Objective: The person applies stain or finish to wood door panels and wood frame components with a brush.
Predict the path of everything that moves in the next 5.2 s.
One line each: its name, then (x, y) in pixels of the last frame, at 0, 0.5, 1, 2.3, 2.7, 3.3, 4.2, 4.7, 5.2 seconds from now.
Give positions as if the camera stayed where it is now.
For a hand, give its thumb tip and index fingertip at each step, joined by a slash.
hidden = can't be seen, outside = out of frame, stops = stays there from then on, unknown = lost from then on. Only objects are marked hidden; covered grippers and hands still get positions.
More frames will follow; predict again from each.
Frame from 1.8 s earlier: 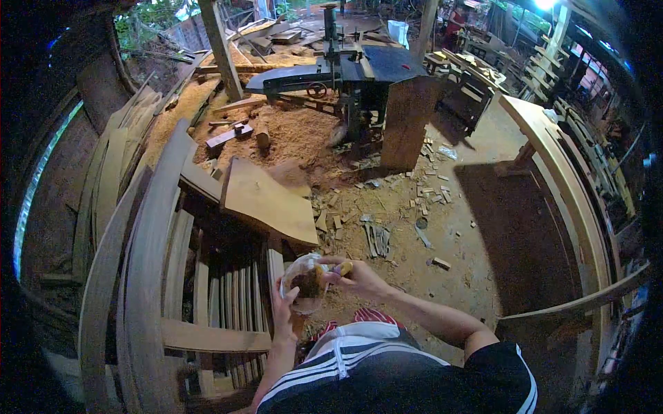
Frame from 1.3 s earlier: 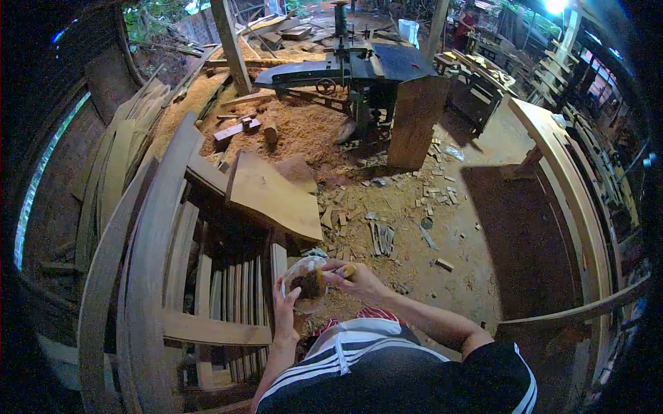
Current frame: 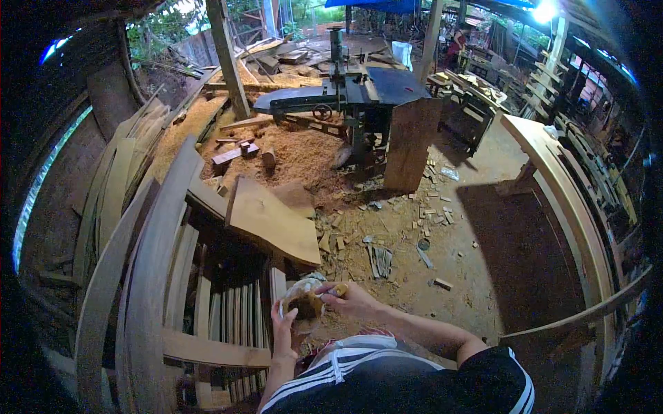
white plastic cup of stain: (302, 302) (295, 306) (282, 308) (254, 304) (253, 305) (244, 318) (243, 344) outside outside
yellow-handled paintbrush: (327, 296) (321, 295) (309, 297) (275, 299) (276, 301) (265, 313) (251, 320) (157, 292) (170, 376)
left hand: (295, 313)/(282, 300) (292, 320)/(275, 301) (288, 332)/(260, 300) (255, 313)/(232, 297) (250, 315)/(227, 300) (242, 333)/(220, 324) (249, 338)/(231, 355) outside outside
right hand: (322, 299)/(319, 295) (314, 297)/(315, 297) (302, 301)/(301, 300) (269, 300)/(270, 287) (269, 304)/(269, 291) (260, 319)/(259, 309) (248, 319)/(248, 319) (161, 295)/(155, 288) (183, 378)/(167, 375)

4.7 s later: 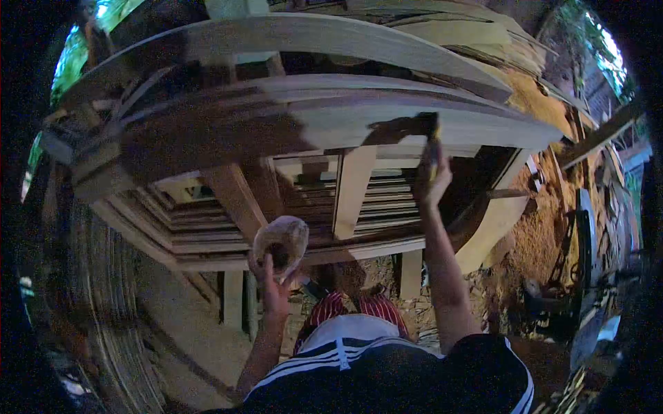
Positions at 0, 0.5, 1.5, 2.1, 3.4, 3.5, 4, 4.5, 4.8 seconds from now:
white plastic cup of stain: (281, 245) (249, 224) (373, 182) (440, 171) (473, 169) (475, 170) (441, 187) (364, 235) (388, 305)
yellow-handled paintbrush: (433, 147) (325, 173) (473, 148) (497, 169) (560, 150) (561, 150) (507, 159) (417, 263) (407, 336)
left hand: (263, 262)/(269, 252) (229, 238)/(236, 226) (357, 181)/(358, 171) (432, 160)/(429, 161) (473, 155)/(461, 159) (477, 158)/(463, 160) (440, 177)/(427, 172) (363, 237)/(354, 216) (380, 307)/(390, 279)
right hand: (432, 155)/(434, 141) (329, 192)/(326, 170) (476, 155)/(473, 147) (493, 179)/(497, 169) (559, 153)/(560, 149) (560, 151)/(562, 150) (505, 172)/(507, 162) (412, 271)/(415, 258) (396, 341)/(406, 332)

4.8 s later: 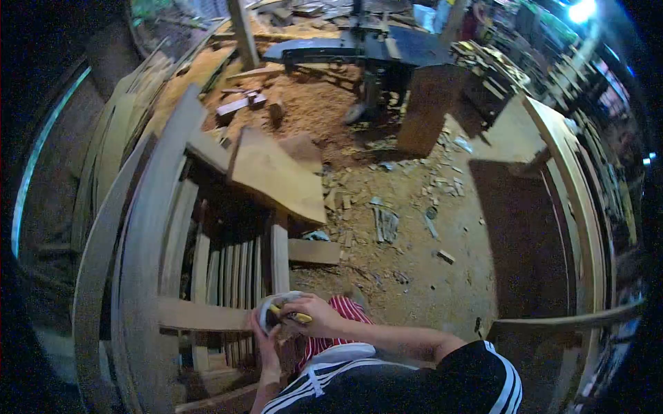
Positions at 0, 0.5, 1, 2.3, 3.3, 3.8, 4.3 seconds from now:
white plastic cup of stain: (278, 314) (430, 282) (443, 299) (426, 412) outside outside outside
yellow-handled paintbrush: (286, 314) (450, 285) (464, 299) outside outside outside (304, 378)
left hand: (275, 324)/(254, 308) (429, 295)/(411, 268) (443, 310)/(423, 285) outside outside outside outside
right hand: (289, 326)/(282, 314) (450, 290)/(448, 281) (469, 300)/(461, 295) outside outside outside (311, 381)/(304, 378)

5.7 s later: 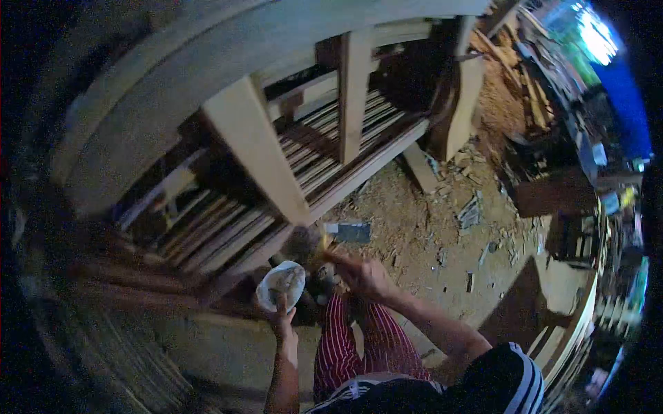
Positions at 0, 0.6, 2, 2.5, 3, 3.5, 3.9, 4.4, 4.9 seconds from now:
white plastic cup of stain: (281, 287) (400, 305) outside outside outside outside outside outside outside
yellow-handled paintbrush: (323, 250) (418, 319) outside outside outside outside outside outside outside
left hand: (283, 302)/(268, 297) (395, 321)/(386, 282) outside outside outside outside unknown
right hand: (347, 273)/(344, 259) (417, 333)/(419, 317) outside outside outside outside outside outside outside

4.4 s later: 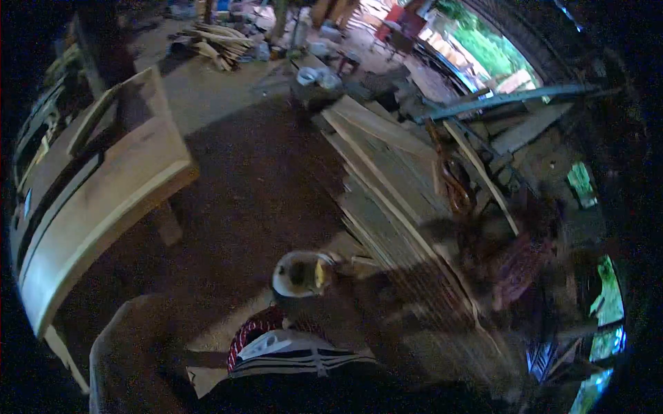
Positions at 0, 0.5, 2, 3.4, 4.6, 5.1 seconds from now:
white plastic cup of stain: (302, 274) (285, 217) (233, 49) (172, 19) (151, 19) (141, 13)
yellow-handled paintbrush: (324, 273) (315, 216) (247, 38) (181, 14) hidden (147, 9)
left hand: outside (243, 169)/(267, 127) (232, 50)/(222, 57) (171, 17)/(163, 24) (148, 20)/(147, 24) (139, 13)/(136, 18)
right hand: (325, 265)/(321, 253) (310, 209)/(310, 200) (239, 37)/(237, 40) (179, 13)/(181, 17) (158, 14)/(158, 17) (146, 8)/(146, 11)

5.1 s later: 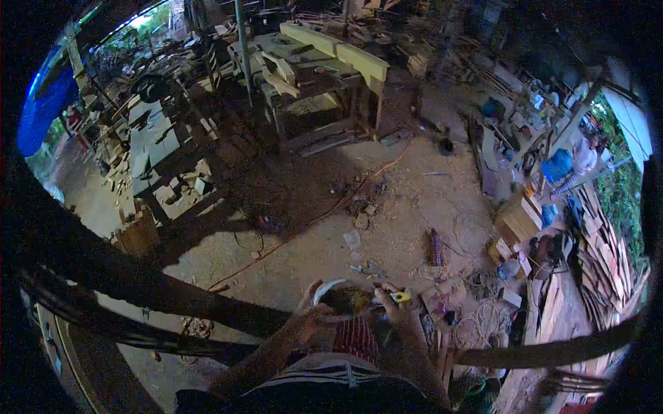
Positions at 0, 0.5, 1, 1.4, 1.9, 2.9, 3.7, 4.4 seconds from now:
white plastic cup of stain: (344, 299) (364, 168) (392, 121) (409, 108) (419, 80) (400, 63) (389, 46) (371, 35)
yellow-handled paintbrush: (380, 298) (390, 165) (410, 124) (423, 118) (430, 81) (406, 67) (395, 48) (379, 36)
left hand: (328, 308)/(321, 283) (354, 175)/(343, 164) (385, 124)/(379, 119) (404, 105)/(399, 94) (416, 80)/(409, 79) (401, 58)/(392, 60) (387, 43)/(378, 45) (371, 34)/(362, 34)
right hand: (375, 292)/(376, 288) (387, 158)/(386, 165) (409, 121)/(408, 125) (420, 114)/(420, 116) (428, 78)/(427, 81) (405, 64)/(405, 68) (394, 45)/(392, 49) (378, 35)/(377, 37)

